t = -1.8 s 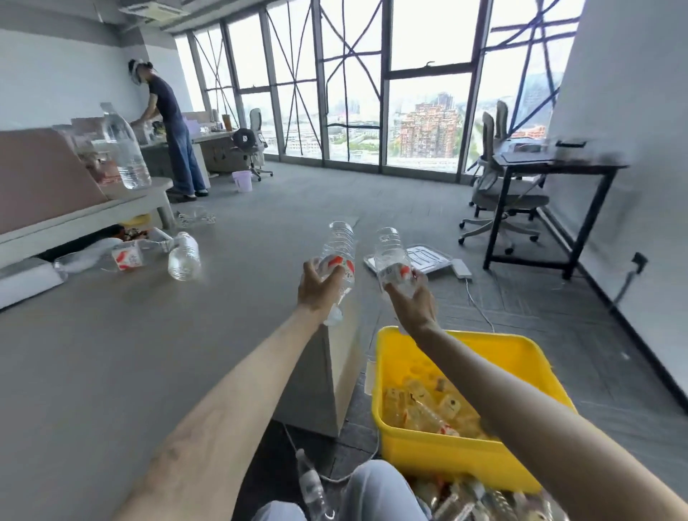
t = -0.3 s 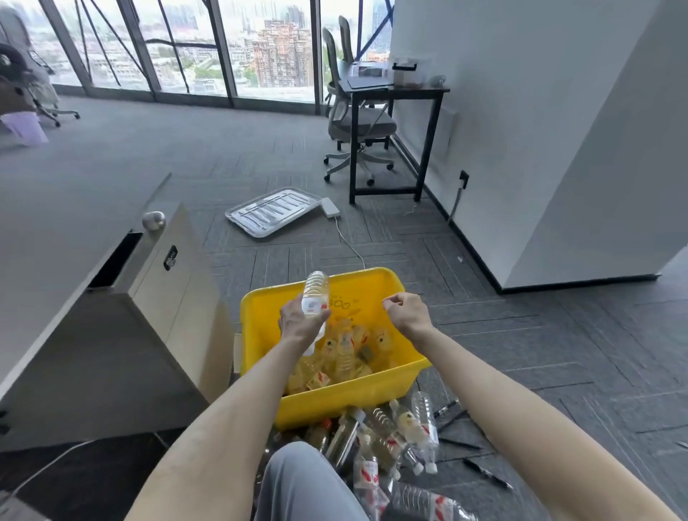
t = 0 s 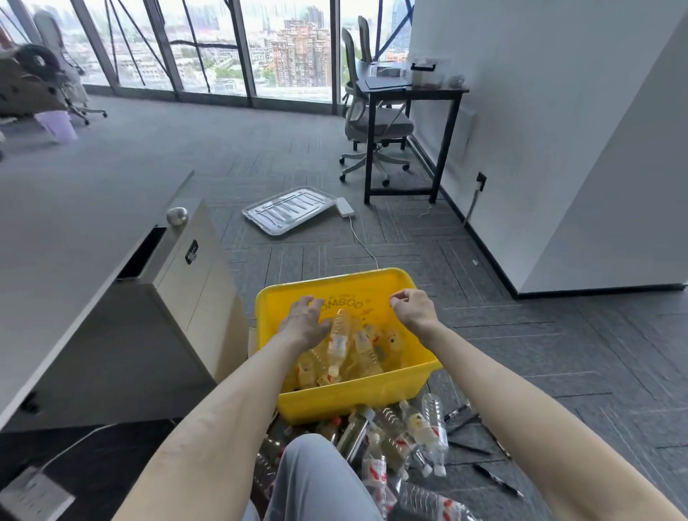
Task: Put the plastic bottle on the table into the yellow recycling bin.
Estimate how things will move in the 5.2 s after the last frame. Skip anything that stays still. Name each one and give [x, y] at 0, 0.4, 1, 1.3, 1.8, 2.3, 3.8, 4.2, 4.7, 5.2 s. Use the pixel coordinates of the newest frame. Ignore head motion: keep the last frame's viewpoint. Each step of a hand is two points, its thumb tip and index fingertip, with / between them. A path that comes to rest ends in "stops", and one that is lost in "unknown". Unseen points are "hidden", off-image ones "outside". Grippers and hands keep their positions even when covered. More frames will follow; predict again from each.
clear water bottle with red and white label: outside outside outside outside outside outside [209, 249] [294, 299] [301, 308] [330, 317]
clear water bottle with pale label: outside outside outside outside outside outside [265, 245] [356, 269] hidden hidden
left hand: [329, 318]/[321, 296] [255, 316]/[252, 306] outside outside outside outside [215, 238]/[210, 251] [301, 281]/[292, 296] [315, 294]/[296, 304] [338, 305]/[309, 301]
right hand: [393, 296]/[391, 296] [320, 298]/[317, 294] outside outside outside outside [247, 267]/[276, 245] [352, 279]/[371, 267] [380, 301]/[379, 296] [402, 296]/[402, 290]

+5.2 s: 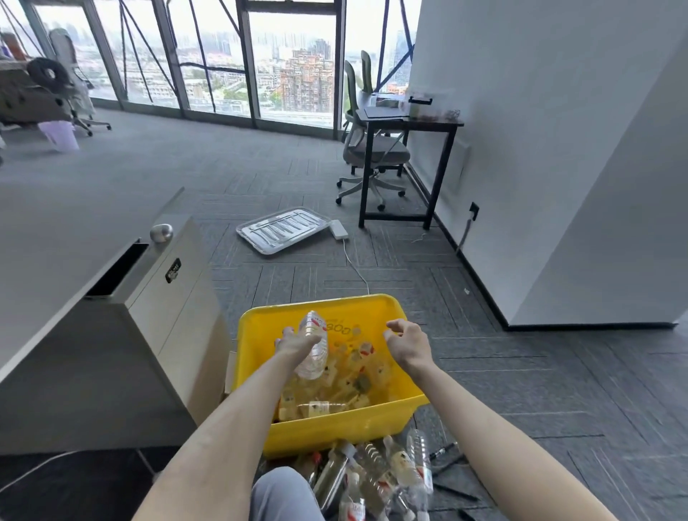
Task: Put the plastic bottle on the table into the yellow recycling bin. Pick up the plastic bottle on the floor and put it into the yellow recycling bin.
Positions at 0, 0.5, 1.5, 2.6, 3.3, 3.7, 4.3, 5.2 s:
blue drink bottle with blue cap: hidden hidden hidden outside outside outside outside [357, 436]
large red-label bottle with yellow cap: hidden hidden outside outside outside outside outside [274, 475]
left hand: [320, 334]/[292, 328] [314, 356]/[300, 340] outside outside outside outside outside [308, 513]/[276, 513]
right hand: [387, 328]/[388, 321] [368, 333]/[368, 324] outside outside outside outside outside [361, 472]/[356, 474]

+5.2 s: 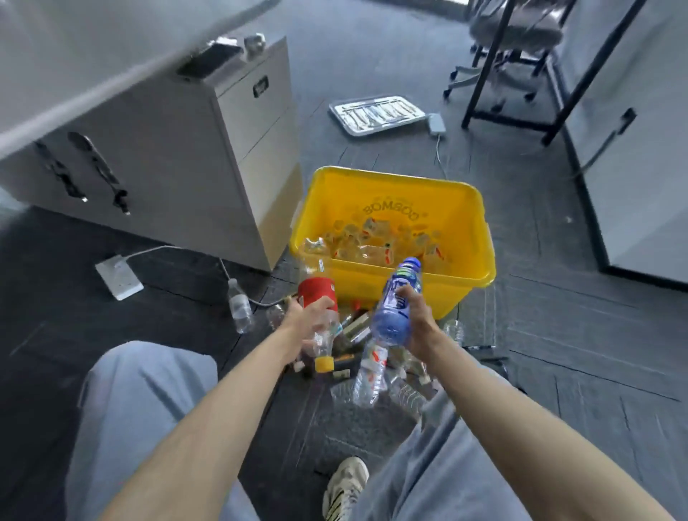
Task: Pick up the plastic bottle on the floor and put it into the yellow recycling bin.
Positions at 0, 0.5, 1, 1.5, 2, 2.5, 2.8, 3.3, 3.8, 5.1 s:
blue drink bottle with blue cap: [397, 303] [375, 235] stops
large red-label bottle with yellow cap: [317, 298] [320, 250] [371, 229] [408, 243] stops
clear ribbed bottle with red and white label: [286, 336] [286, 336] [286, 336] [286, 336] [286, 336] [286, 336] [286, 336] [282, 335] [276, 314] [348, 306]
clear bottle with white label and white cap: [240, 306] [240, 306] [240, 306] [240, 306] [240, 306] [240, 306] [240, 306] [240, 306] [240, 306] [281, 287]
left hand: [336, 300]/[311, 302] [332, 241]/[303, 243] [373, 211]/[347, 206] [339, 266]/[333, 265] [258, 322]/[258, 324] [225, 343]/[229, 347] [230, 346]/[233, 352] [229, 356]/[232, 358] [235, 326]/[225, 319] [304, 306]/[276, 310]
right hand: [391, 291]/[386, 300] [395, 240]/[402, 240] [427, 250]/[426, 248] [395, 266]/[393, 263] [308, 310]/[307, 309] [272, 330]/[276, 329] [278, 332]/[282, 329] [275, 343]/[289, 331] [263, 317]/[282, 312] [333, 308]/[354, 309]

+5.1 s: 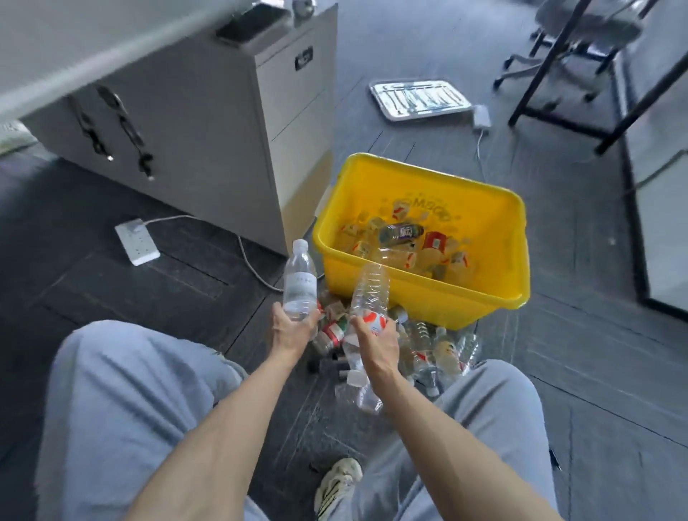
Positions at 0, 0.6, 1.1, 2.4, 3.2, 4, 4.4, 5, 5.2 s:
clear ribbed bottle with red and white label: [368, 314] [434, 304] [430, 221] hidden hidden hidden hidden hidden hidden
clear bottle with white label and white cap: [300, 285] [346, 265] [338, 225] hidden hidden hidden hidden hidden hidden
red-capped bottle with green and red label: [331, 335] [331, 335] [331, 335] [331, 335] [347, 322] [318, 338] [308, 346] [338, 327] [349, 307]
clear smooth bottle with grey cap: [377, 326] [377, 326] [377, 326] [377, 326] [377, 326] [379, 324] [381, 326] [399, 337] [419, 319]
left hand: [322, 309]/[292, 307] [364, 291]/[328, 276] [351, 251]/[320, 239] [343, 294]/[332, 280] [346, 325]/[332, 322] [323, 340]/[307, 326] [312, 344]/[298, 332] [355, 321]/[334, 318] [368, 305]/[348, 300]
right hand: [352, 316]/[374, 318] [433, 297]/[424, 310] [445, 213]/[453, 226] [390, 287]/[389, 285] [381, 325]/[382, 322] [365, 332]/[381, 328] [361, 321]/[388, 329] [385, 321]/[410, 332] [406, 312]/[435, 321]

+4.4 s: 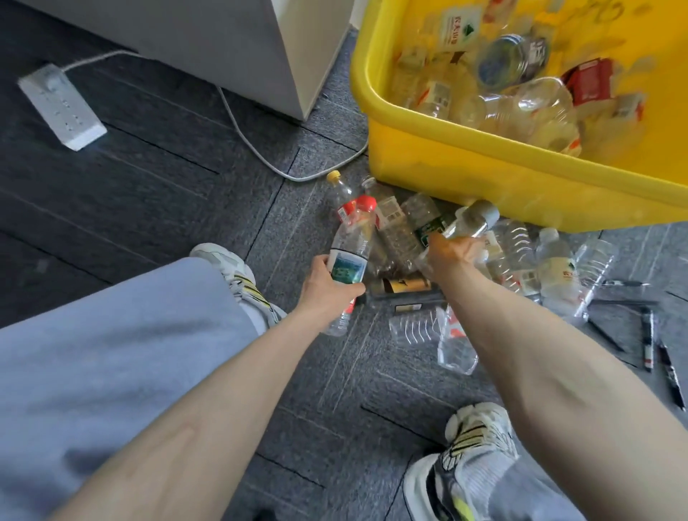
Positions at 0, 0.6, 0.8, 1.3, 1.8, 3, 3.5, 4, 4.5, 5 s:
red-capped bottle with green and red label: [348, 264] [399, 251] [421, 220] [469, 63] [436, 55] stops
clear smooth bottle with grey cap: [459, 236] [532, 293] [600, 274] outside [683, 215] hidden hidden hidden hidden hidden
clear water bottle with red and white label: [458, 335] [458, 335] [458, 335] [458, 335] [458, 335] [458, 335] [458, 335] [458, 335] [475, 310] [516, 315]
left hand: [360, 284]/[335, 261] [475, 298]/[412, 270] [534, 283]/[456, 249] outside/[561, 30] [580, 60]/[528, 32] [490, 207]/[455, 194] [426, 278]/[411, 276] [395, 284]/[389, 290] [402, 298]/[393, 291] [408, 309]/[403, 279]
right hand: [433, 234]/[473, 243] [546, 298]/[570, 295] [642, 304]/[670, 296] outside outside outside/[672, 209] [549, 281]/[541, 273] [471, 306]/[501, 296] [456, 308]/[481, 306] [508, 315]/[520, 311]

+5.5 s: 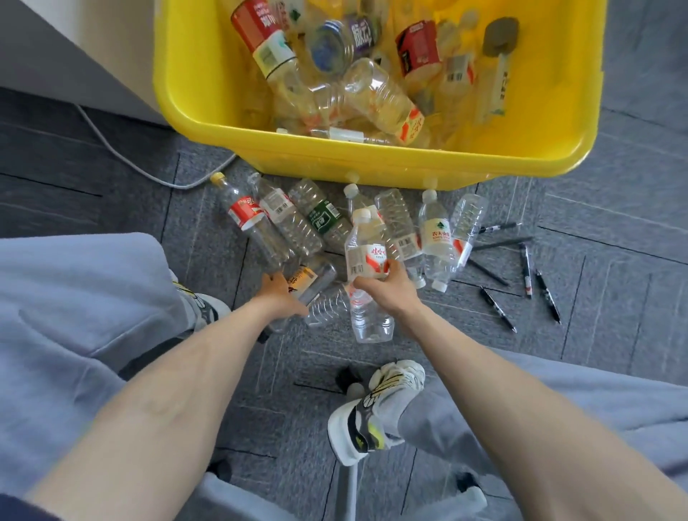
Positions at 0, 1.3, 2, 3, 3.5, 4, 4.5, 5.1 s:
clear water bottle with red and white label: [369, 276] [345, 220] [409, 28] [394, 50] stops
black-capped bottle with dark and orange label: [301, 288] [190, 228] [208, 107] [467, 71] [450, 95] [436, 116] [424, 133] [424, 133]
left hand: [307, 311]/[278, 273] [126, 296]/[152, 258] [140, 115]/[96, 95] [494, 96]/[449, 78] [350, 227]/[341, 224] [224, 291]/[229, 290] [236, 257]/[233, 266] [266, 219]/[238, 235]
right hand: [354, 282]/[376, 268] [310, 254]/[320, 241] outside/[454, 17] [546, 242]/[534, 226] [458, 260]/[453, 238] [304, 284]/[308, 265] [297, 261]/[295, 250] [315, 250]/[308, 242]

